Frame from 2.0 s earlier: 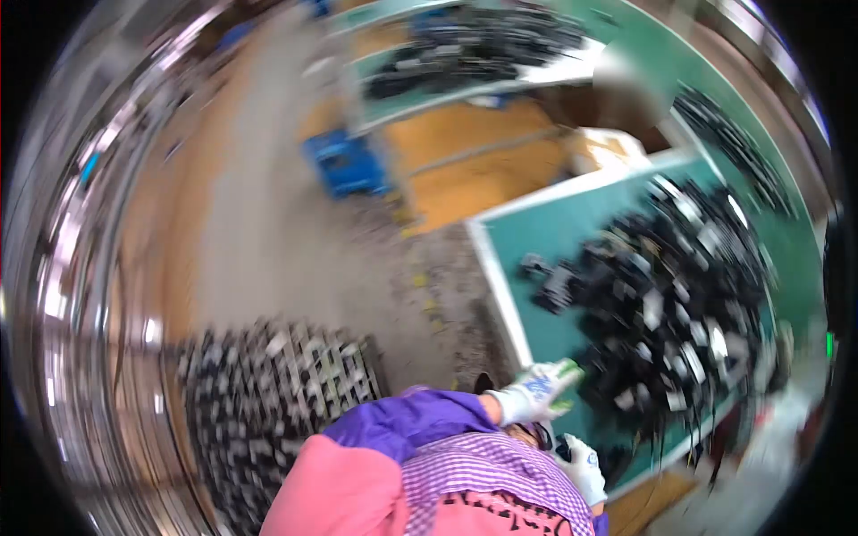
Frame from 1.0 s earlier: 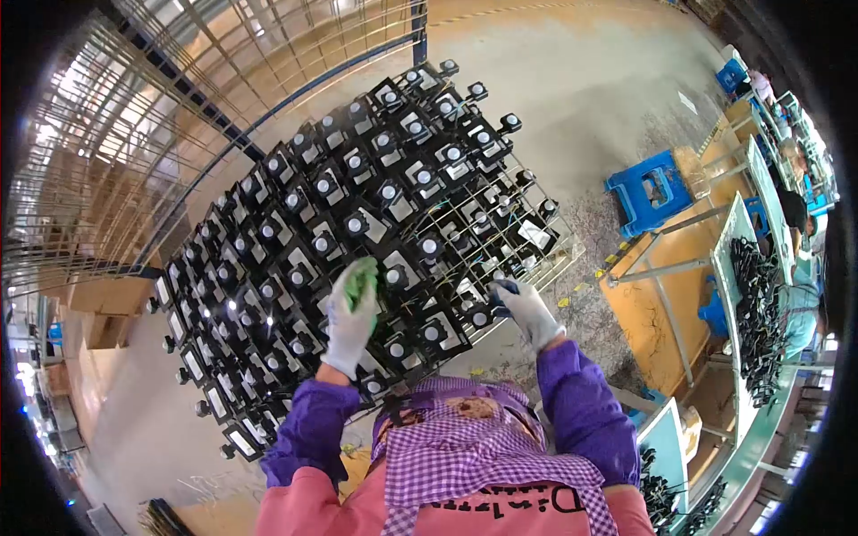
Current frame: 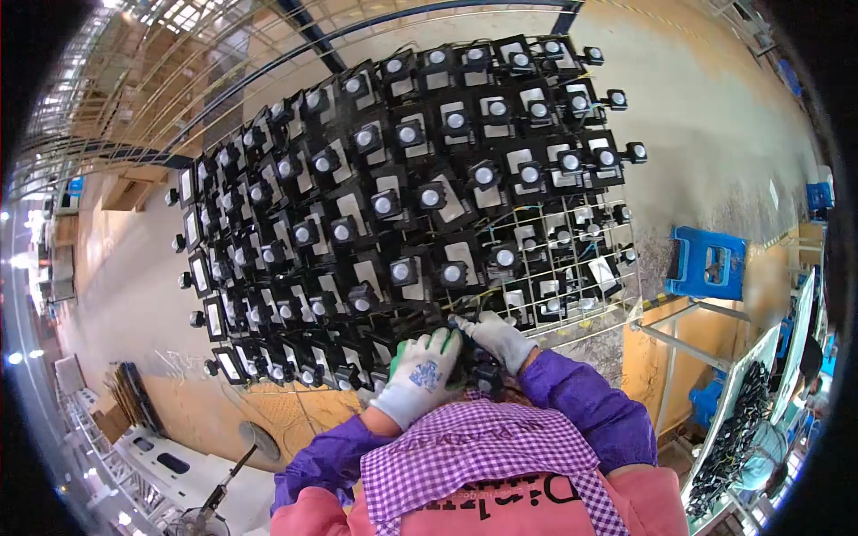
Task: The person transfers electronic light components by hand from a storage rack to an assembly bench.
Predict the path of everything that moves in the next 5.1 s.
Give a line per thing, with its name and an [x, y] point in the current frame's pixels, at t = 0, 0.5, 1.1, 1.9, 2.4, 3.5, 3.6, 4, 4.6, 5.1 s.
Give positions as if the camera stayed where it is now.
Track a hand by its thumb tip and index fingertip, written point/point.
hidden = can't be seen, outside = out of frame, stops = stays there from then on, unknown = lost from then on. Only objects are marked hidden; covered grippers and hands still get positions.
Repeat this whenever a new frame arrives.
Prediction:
bunch of black sensor floodlights: [476, 364] [359, 355] [328, 370] [311, 368] [300, 369] [524, 328] [515, 317] [514, 298] [496, 263] [497, 264]
bunch of black sensor floodlights: hidden hidden hidden hidden hidden hidden hidden [413, 288] [430, 292] [411, 293]
left hand: [462, 391]/[454, 336] [414, 389]/[429, 368] [283, 345]/[277, 332] [274, 341]/[273, 327] [272, 347]/[268, 336] [465, 289]/[468, 234] [454, 305]/[455, 248] [453, 321]/[444, 271] [454, 263]/[433, 223] [408, 283]/[372, 244]
right hand: [455, 322]/[469, 323] [389, 326]/[407, 327] [361, 335]/[368, 348] [340, 336]/[343, 349] [362, 330]/[365, 336] [567, 304]/[564, 294] [562, 311]/[559, 304] [571, 291]/[570, 290] [498, 307]/[488, 296] [535, 306]/[527, 302]

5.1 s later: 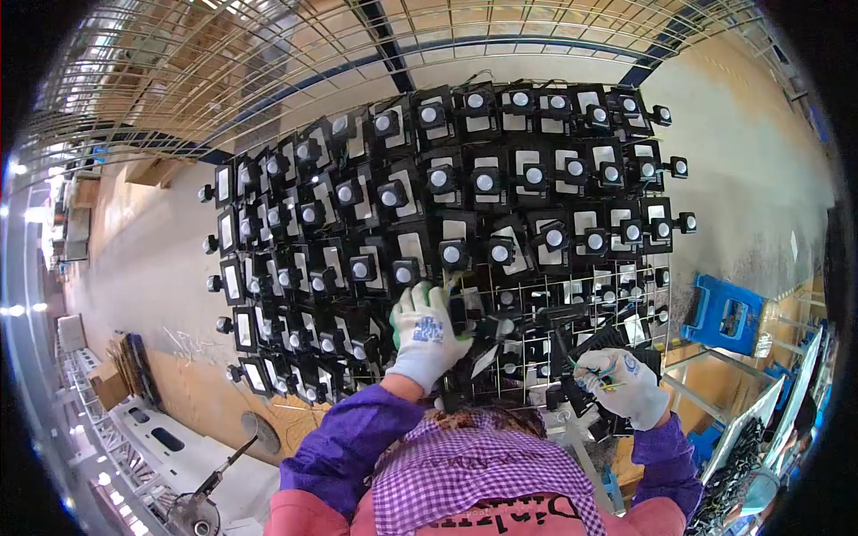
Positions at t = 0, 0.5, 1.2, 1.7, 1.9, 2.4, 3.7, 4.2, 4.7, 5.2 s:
bunch of black sensor floodlights: [579, 359] [572, 374] [583, 386] [585, 401] [575, 418] [542, 465] hidden outside outside outside
bunch of black sensor floodlights: [469, 346] [438, 353] [415, 343] [411, 335] [420, 350] [430, 363] hidden [591, 501] outside outside
left hand: [467, 335]/[436, 291] [439, 338]/[389, 292] [417, 325]/[393, 295] [409, 317]/[395, 302] [426, 348]/[417, 335] [424, 413]/[414, 397] unknown
right hand: [588, 378]/[582, 375] [594, 387]/[593, 378] [624, 400]/[623, 394] [625, 420]/[623, 415] [614, 434]/[613, 426] [563, 494]/[568, 482] unknown

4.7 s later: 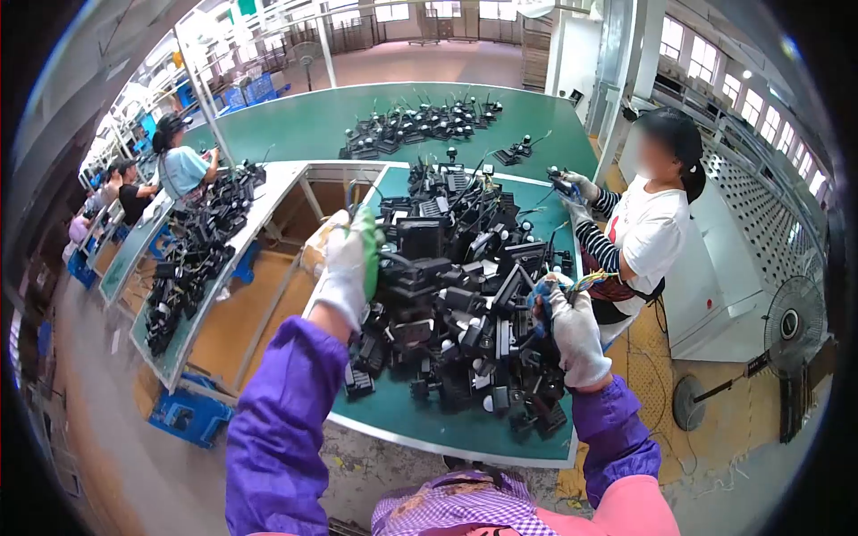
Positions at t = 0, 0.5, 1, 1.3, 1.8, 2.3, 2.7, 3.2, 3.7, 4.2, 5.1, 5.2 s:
bunch of black sensor floodlights: [503, 342] [459, 321] [430, 326] [421, 329] [431, 357] [431, 357] [431, 357] hidden hidden hidden hidden hidden
bunch of black sensor floodlights: [409, 275] [476, 272] [480, 290] [456, 287] [438, 296] [438, 296] [438, 296] hidden hidden hidden hidden hidden
left hand: [363, 204]/[369, 218] [451, 182]/[449, 198] [444, 222]/[446, 231] [441, 227]/[438, 228] [418, 239]/[401, 222] [376, 266]/[368, 260] [284, 313]/[286, 301] [220, 304]/[223, 300] [246, 241]/[250, 239] [249, 205]/[254, 204] [240, 201]/[245, 201] [242, 200]/[247, 199]
right hand: [549, 278]/[537, 281] [483, 258]/[478, 259] [440, 287]/[460, 273] [421, 316]/[462, 281] [446, 373]/[463, 366] [442, 349]/[445, 342] [285, 341]/[289, 335] [283, 327]/[287, 324] [300, 268]/[308, 262] [348, 232]/[362, 220] [345, 221]/[361, 213] [345, 213]/[359, 204]

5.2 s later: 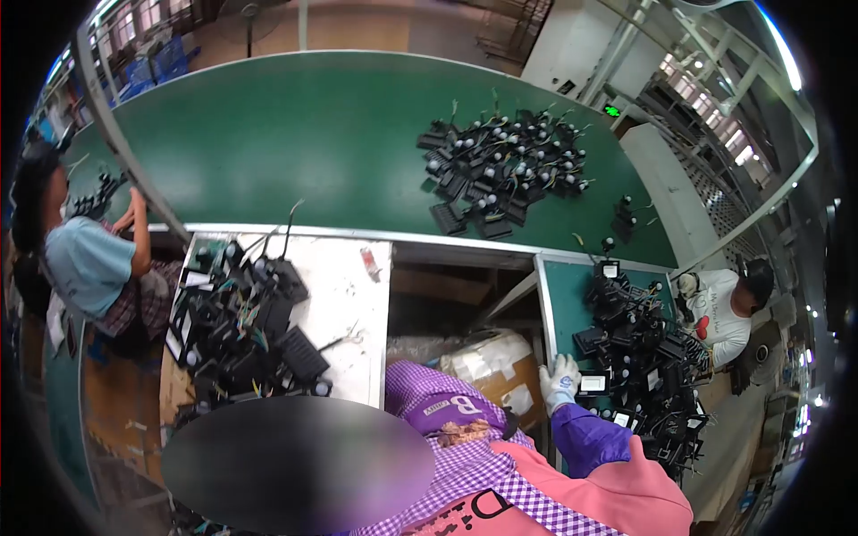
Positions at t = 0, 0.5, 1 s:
left hand: [379, 432]/[380, 419] [411, 308]/[392, 286] [557, 210]/[568, 196]
right hand: [542, 370]/[561, 355] [564, 223]/[571, 223] [583, 147]/[595, 144]

